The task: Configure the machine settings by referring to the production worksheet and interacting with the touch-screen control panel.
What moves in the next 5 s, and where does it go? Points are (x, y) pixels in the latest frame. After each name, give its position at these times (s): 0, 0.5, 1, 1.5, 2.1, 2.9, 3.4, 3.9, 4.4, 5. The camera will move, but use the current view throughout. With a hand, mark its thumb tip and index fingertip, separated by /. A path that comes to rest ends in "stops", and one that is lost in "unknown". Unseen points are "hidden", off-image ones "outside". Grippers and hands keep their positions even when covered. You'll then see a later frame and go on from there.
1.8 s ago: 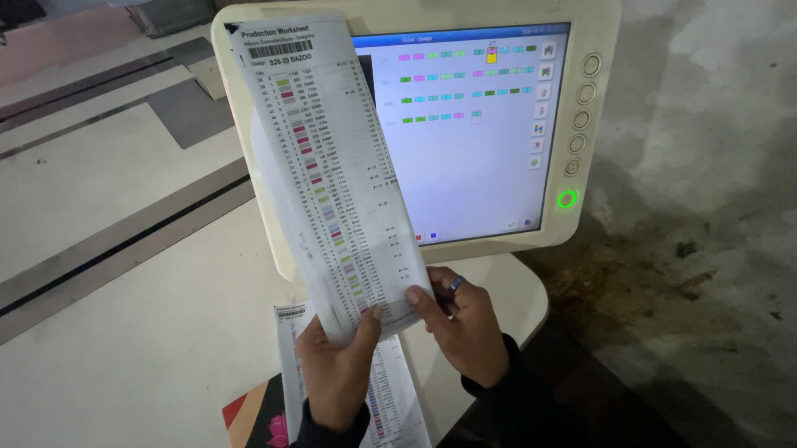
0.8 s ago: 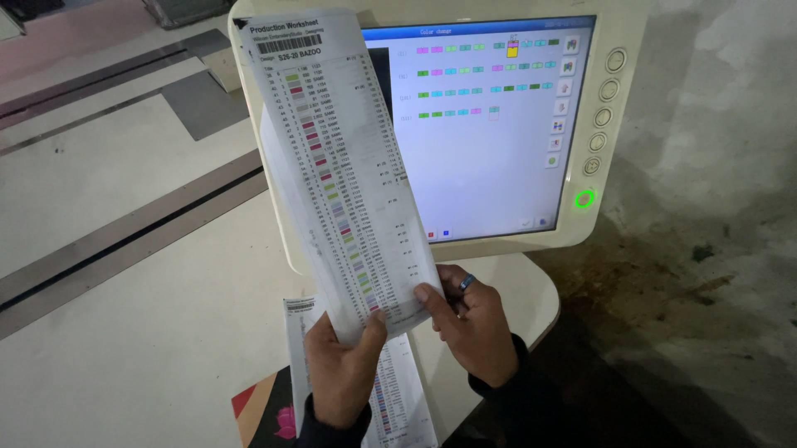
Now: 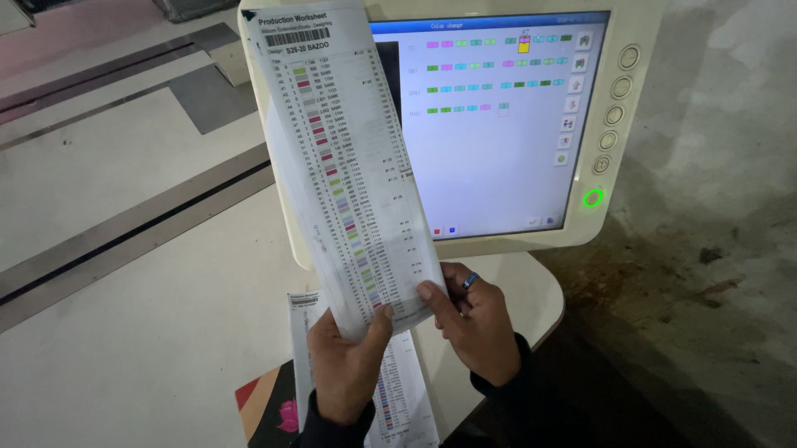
white production worksheet with colour table: (349, 171) (349, 170) (350, 169) (339, 179) (317, 182) (326, 179) (325, 180) (328, 180) (344, 173) (343, 169)
left hand: (390, 305)/(378, 283) (389, 306)/(377, 280) (389, 306)/(377, 282) (380, 311)/(364, 301) (372, 310)/(357, 297) (377, 311)/(363, 300) (376, 312)/(360, 296) (379, 312)/(361, 297) (380, 306)/(373, 284) (371, 310)/(373, 280)
right hand: (422, 290)/(417, 276) (422, 290)/(419, 277) (424, 288)/(419, 276) (418, 290)/(413, 286) (569, 82)/(561, 63) (515, 143)/(509, 126) (546, 83)/(548, 50) (548, 80)/(550, 50) (429, 284)/(427, 251) (417, 291)/(422, 259)

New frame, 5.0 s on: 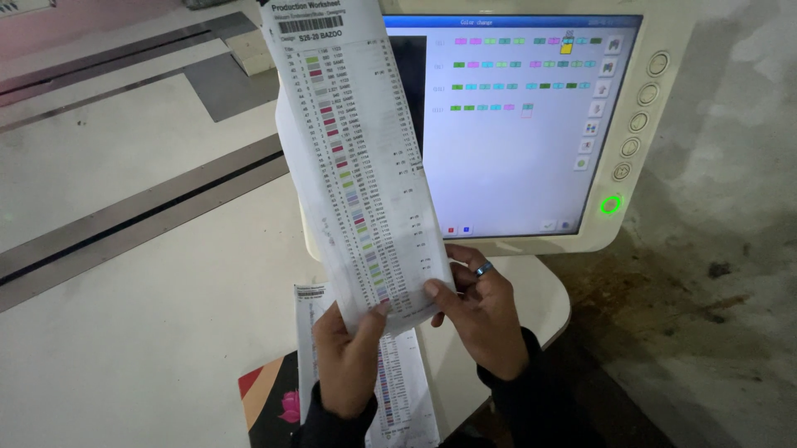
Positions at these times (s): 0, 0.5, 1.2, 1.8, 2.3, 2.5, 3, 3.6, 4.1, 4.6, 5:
white production worksheet with colour table: (361, 159) (360, 163) (360, 165) (360, 166) (361, 166) (361, 164) (352, 167) (344, 171) (335, 164) (348, 168) (326, 181)
left hand: (382, 302)/(385, 272) (395, 299)/(385, 277) (390, 303)/(383, 277) (394, 300)/(386, 278) (395, 300)/(386, 280) (396, 300)/(385, 277) (392, 304)/(376, 289) (390, 300)/(376, 289) (381, 300)/(365, 283) (385, 303)/(375, 282) (361, 323)/(363, 288)
right hand: (430, 286)/(435, 255) (427, 289)/(436, 258) (427, 290)/(438, 259) (428, 290)/(437, 259) (427, 290)/(437, 260) (428, 291)/(438, 259) (426, 289)/(434, 255) (597, 78)/(593, 49) (488, 221)/(477, 197) (415, 292)/(415, 271) (400, 299)/(400, 273)

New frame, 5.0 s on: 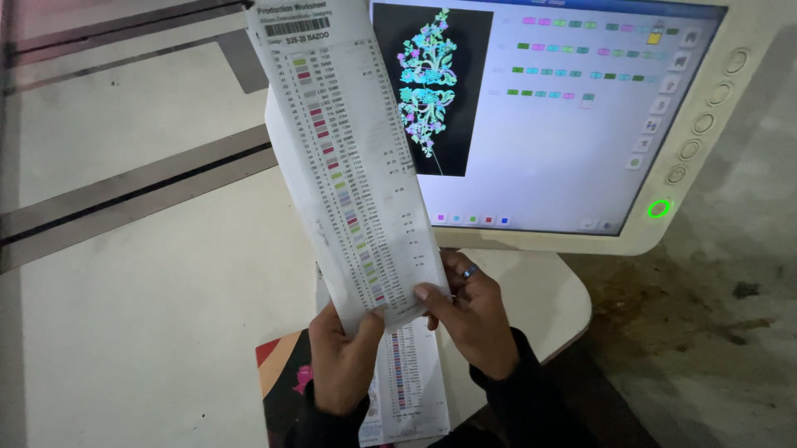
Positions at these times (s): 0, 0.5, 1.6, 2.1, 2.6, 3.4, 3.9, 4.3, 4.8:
white production worksheet with colour table: (355, 162) (347, 163) (351, 159) (287, 167) (303, 165) (361, 152) (357, 152) (361, 148) (352, 155)
left hand: (378, 308)/(381, 274) (373, 312)/(375, 280) (388, 295)/(373, 275) (348, 295)/(333, 281) (357, 296)/(340, 278) (399, 289)/(374, 270) (398, 286)/(371, 267) (393, 290)/(381, 264) (372, 313)/(382, 270)
right hand: (419, 288)/(420, 263) (412, 291)/(414, 267) (413, 292)/(417, 269) (435, 264)/(433, 235) (417, 283)/(407, 266) (439, 270)/(443, 263) (435, 272)/(434, 262) (431, 273)/(431, 258) (432, 274)/(431, 256)

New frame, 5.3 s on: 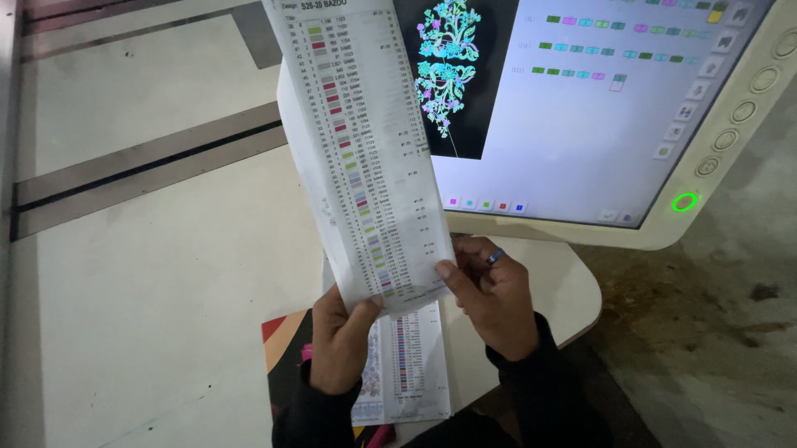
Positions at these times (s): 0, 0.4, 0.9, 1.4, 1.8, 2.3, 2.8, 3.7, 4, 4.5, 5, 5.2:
white production worksheet with colour table: (364, 141) (347, 148) (341, 153) (296, 152) (305, 154) (309, 152) (313, 151) (311, 150) (309, 154) (307, 154) (291, 154) (292, 155)
left hand: (378, 297)/(387, 259) (370, 297)/(377, 260) (385, 290)/(371, 265) (356, 285)/(342, 266) (362, 288)/(343, 262) (363, 288)/(351, 266) (367, 294)/(355, 265) (368, 288)/(350, 266) (367, 292)/(349, 265) (373, 294)/(352, 265) (362, 289)/(336, 253) (363, 291)/(337, 260)
right hand: (440, 270)/(441, 251) (425, 270)/(426, 250) (407, 279)/(413, 251) (429, 255)/(424, 222) (427, 253)/(426, 217) (401, 277)/(399, 252) (404, 276)/(402, 255) (398, 273)/(401, 249) (397, 276)/(400, 248) (398, 276)/(400, 251) (403, 262)/(407, 221) (408, 249)/(407, 207)

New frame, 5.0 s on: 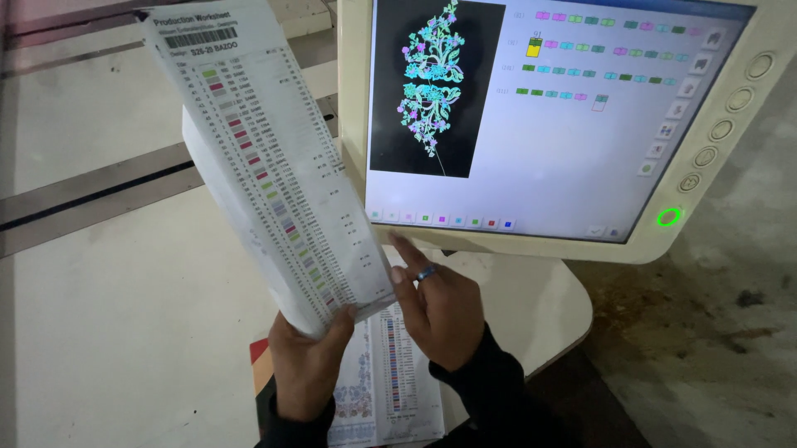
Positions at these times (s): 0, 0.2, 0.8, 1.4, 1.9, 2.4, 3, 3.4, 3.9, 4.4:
white production worksheet with colour table: (279, 172) (280, 172) (283, 169) (285, 168) (277, 167) (270, 169) (334, 216) (318, 289) (374, 310) (400, 330)
left hand: (352, 307)/(326, 270) (354, 308)/(327, 276) (354, 305)/(341, 277) (355, 307)/(334, 274) (351, 306)/(327, 270) (350, 306)/(324, 274) (357, 308)/(321, 261) (364, 321)/(329, 278) (377, 332)/(341, 281) (376, 320)/(369, 271)
right hand: (393, 278)/(397, 237) (398, 265)/(396, 223) (381, 288)/(383, 271) (382, 289)/(384, 271) (381, 285)/(382, 264) (381, 272)/(384, 226) (418, 308)/(411, 279) (399, 370)/(389, 324) (409, 325)/(420, 269) (429, 317)/(439, 264)

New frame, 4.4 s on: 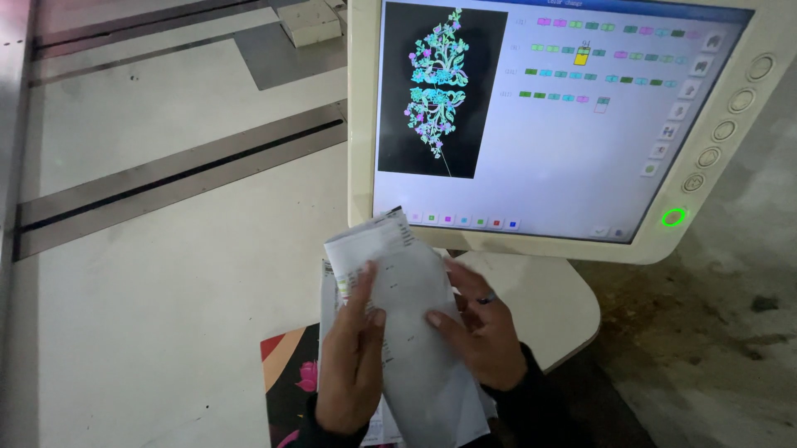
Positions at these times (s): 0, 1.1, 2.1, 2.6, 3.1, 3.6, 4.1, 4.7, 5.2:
white production worksheet with colour table: (405, 326) (414, 345) (395, 350) (409, 345) (407, 340) (399, 336) (402, 350) (410, 348) (389, 335)
left hand: (382, 315)/(375, 267) (373, 286)/(391, 304) (357, 295)/(369, 329) (381, 293)/(391, 328) (381, 289)/(397, 313) (371, 286)/(386, 301) (366, 293)/(386, 312) (368, 291)/(376, 321) (347, 293)/(350, 327)
right hand: (434, 314)/(444, 263) (428, 321)/(418, 285) (381, 310)/(392, 268) (414, 283)/(423, 248) (413, 281)/(427, 241) (416, 280)/(433, 239) (419, 278)/(428, 239) (430, 281)/(443, 246) (424, 274)/(440, 233)

